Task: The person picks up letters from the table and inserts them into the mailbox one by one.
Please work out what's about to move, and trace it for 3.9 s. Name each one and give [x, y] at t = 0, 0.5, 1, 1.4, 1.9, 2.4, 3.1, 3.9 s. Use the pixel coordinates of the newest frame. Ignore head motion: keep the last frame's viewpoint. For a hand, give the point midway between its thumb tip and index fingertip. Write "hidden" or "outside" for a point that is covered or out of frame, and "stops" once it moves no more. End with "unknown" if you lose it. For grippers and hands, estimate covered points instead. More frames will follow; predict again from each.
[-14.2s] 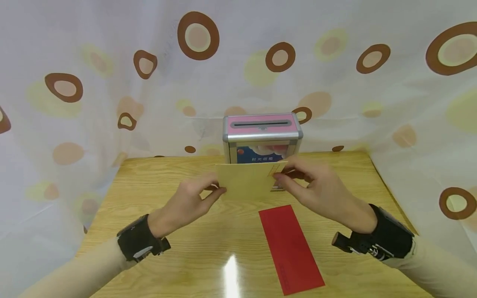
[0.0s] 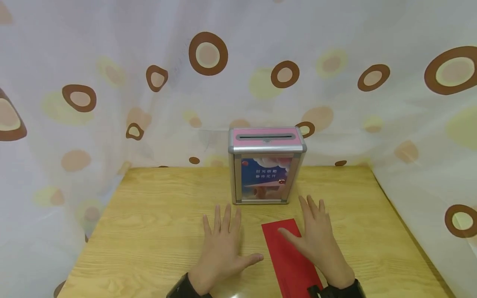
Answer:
red envelope: [292, 261] [290, 261] [278, 260] [274, 261] [274, 264] [273, 264] [266, 260] [266, 236]

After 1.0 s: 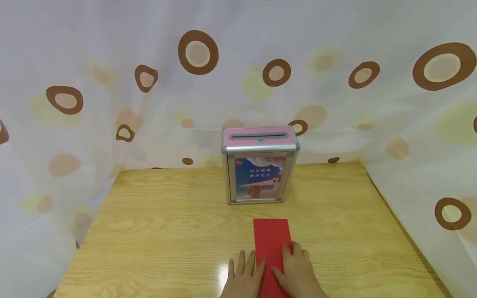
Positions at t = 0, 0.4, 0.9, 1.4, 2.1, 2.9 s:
red envelope: [274, 259] [270, 260] [270, 263] [269, 263] [262, 260] [262, 235]
left hand: [273, 273] [267, 278] [266, 283] [265, 284] [253, 259] [253, 249]
right hand: [282, 253] [278, 240] [278, 226] [279, 230] [280, 224] [283, 205]

